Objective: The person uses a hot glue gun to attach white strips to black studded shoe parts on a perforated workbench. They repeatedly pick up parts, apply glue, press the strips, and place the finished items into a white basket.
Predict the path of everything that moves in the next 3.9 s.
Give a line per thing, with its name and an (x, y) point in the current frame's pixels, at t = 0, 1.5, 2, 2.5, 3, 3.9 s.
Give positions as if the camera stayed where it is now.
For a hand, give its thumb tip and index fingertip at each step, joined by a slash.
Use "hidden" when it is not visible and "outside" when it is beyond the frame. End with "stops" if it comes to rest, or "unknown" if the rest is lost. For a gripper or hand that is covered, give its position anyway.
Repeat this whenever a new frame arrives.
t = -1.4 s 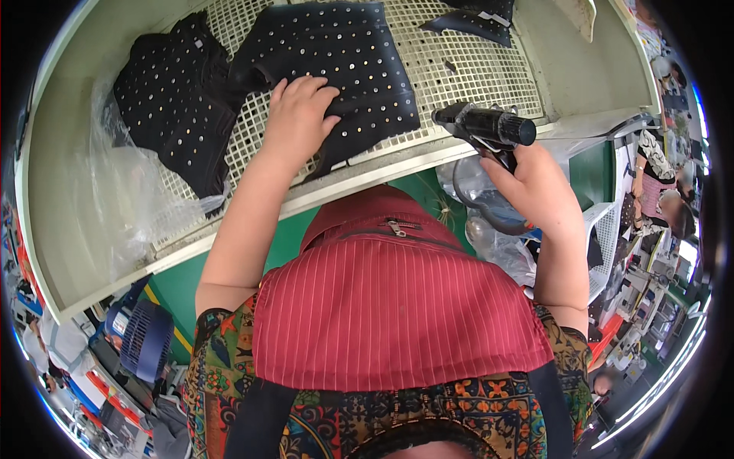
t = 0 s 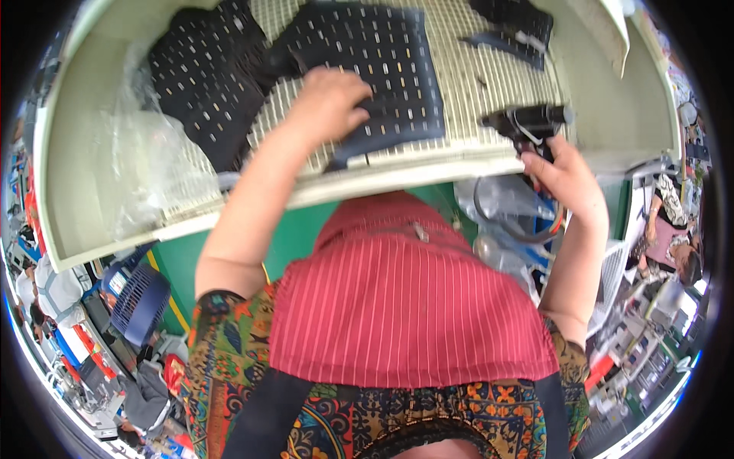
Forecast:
black glue gun: (528, 122) (514, 130) (525, 126) (526, 108) (532, 112) (532, 112)
black studded shoe panel: (367, 75) (366, 62) (368, 61) (367, 39) (372, 49) (462, 65)
left hand: (360, 116)/(367, 93) (372, 91)/(374, 79) (373, 91)/(377, 76) (353, 72)/(359, 57) (363, 98)/(378, 78) (331, 75)/(408, 80)
right hand: (528, 161)/(531, 152) (505, 164)/(506, 139) (518, 157)/(524, 132) (532, 128)/(542, 137) (447, 59)/(427, 54) (567, 89)/(523, 16)

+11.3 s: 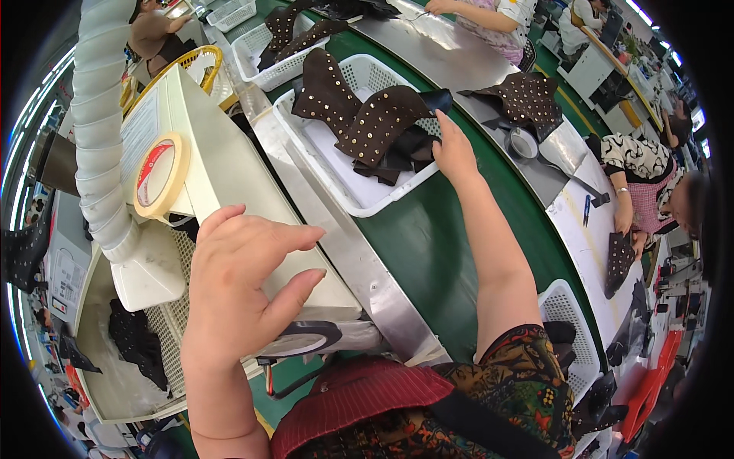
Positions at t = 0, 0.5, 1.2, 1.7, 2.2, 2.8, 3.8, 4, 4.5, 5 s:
brown and black studded boot upper: (548, 345) (548, 345) (522, 341) (479, 240) (514, 268) (429, 454) (169, 352) (180, 344) (176, 335) (203, 334)
white plastic basket: (568, 335) (568, 335) (535, 349) (492, 257) (450, 325) stops
dark folded shoe part: (413, 140) (414, 159) (414, 159) (414, 159) (414, 159) hidden hidden hidden hidden hidden
left hand: (303, 274)/(310, 238) (292, 248)/(305, 212) (279, 217)/(286, 189) (301, 230)/(303, 201) (291, 322)/(288, 280) outside (138, 358)/(136, 354) (160, 343)/(158, 342) (154, 335)/(152, 330) (177, 313)/(177, 302)
right hand: (437, 140)/(441, 111) (513, 251)/(518, 232) (541, 335)/(545, 342) (497, 242)/(500, 243) (525, 292)/(539, 271) (429, 424)/(462, 404) (178, 349)/(174, 319) (197, 344)/(177, 325) (189, 372)/(186, 369) (227, 373)/(217, 362)

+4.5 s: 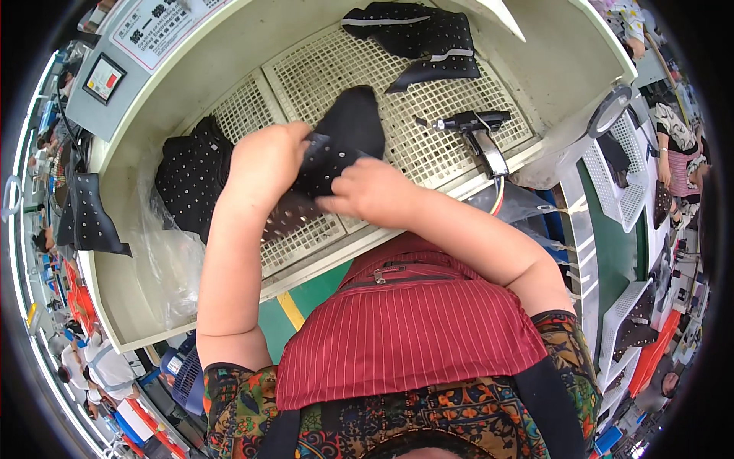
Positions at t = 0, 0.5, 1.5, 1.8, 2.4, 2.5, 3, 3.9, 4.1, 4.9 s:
black glue gun: (473, 123) (473, 123) (461, 123) (435, 116) (424, 121) (434, 134) (428, 118) (453, 115) (471, 116) (461, 114)
brown and black studded boot upper: (327, 155) (342, 171) (346, 177) (347, 175) (347, 174) (346, 175) (347, 173) (325, 185) (349, 187) (681, 236)
left hand: (303, 143)/(297, 139) (324, 129)/(320, 119) (328, 143)/(336, 129) (329, 144)/(338, 129) (326, 142)/(334, 129) (326, 143)/(334, 130) (327, 142)/(336, 130) (318, 159)/(326, 143) (314, 159)/(326, 135) (648, 167)/(645, 172)
right hand: (345, 212)/(334, 209) (422, 204)/(412, 187) (461, 163)/(456, 139) (437, 155)/(441, 128) (428, 165)/(427, 135) (441, 175)/(439, 146) (436, 159)/(438, 127) (452, 144)/(454, 134) (466, 137)/(466, 131) (603, 268)/(615, 227)

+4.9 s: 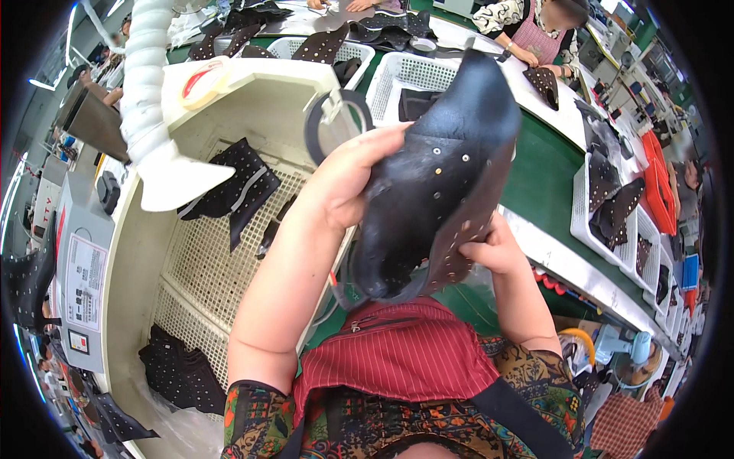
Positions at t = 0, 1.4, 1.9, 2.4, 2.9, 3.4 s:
brown and black studded boot upper: (436, 184) (441, 98) stops
black studded shoe panel: (181, 371) (181, 371) (180, 371) (173, 392) (242, 351) (248, 351)
left hand: (397, 134)/(421, 129) (244, 301)/(244, 298) (210, 367)/(190, 373) (173, 404)/(178, 398) (211, 330)/(209, 321) (222, 332)/(207, 327)
right hand: (464, 250)/(448, 203) (458, 131)/(453, 138) (307, 295)/(299, 291) (273, 344)/(270, 339) (259, 336)/(257, 330) (268, 334)/(258, 325)

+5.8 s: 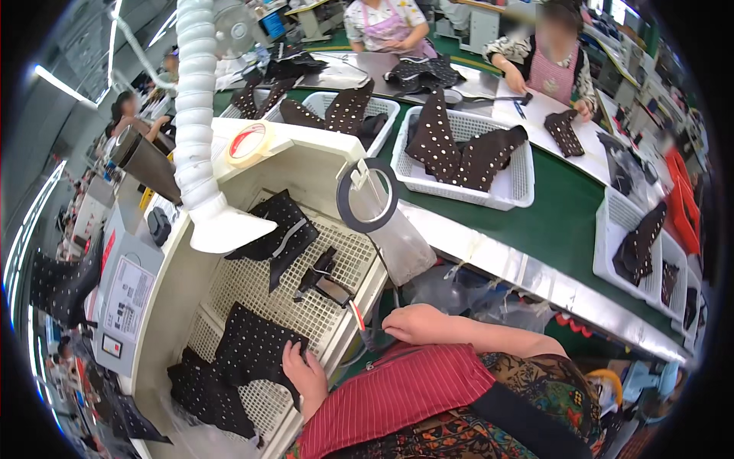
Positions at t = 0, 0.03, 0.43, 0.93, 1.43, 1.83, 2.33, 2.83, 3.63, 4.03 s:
black glue gun: (318, 275) (318, 275) (318, 275) (318, 275) (318, 275) (318, 275) (318, 275) (318, 275) (314, 272) (238, 311)
left hand: (309, 355)/(298, 346) (309, 354)/(297, 345) (308, 354)/(293, 348) (306, 354)/(294, 349) (307, 353)/(294, 348) (307, 353)/(295, 349) (307, 353)/(296, 348) (314, 348)/(301, 342) (235, 362)/(218, 354) (244, 362)/(236, 356)
right hand: (388, 334)/(386, 330) (392, 331)/(390, 327) (411, 313)/(408, 308) (417, 308)/(414, 305) (424, 309)/(421, 305) (423, 313)/(419, 309) (424, 313)/(421, 309) (389, 285)/(383, 267) (337, 276)/(344, 271) (278, 316)/(272, 305)

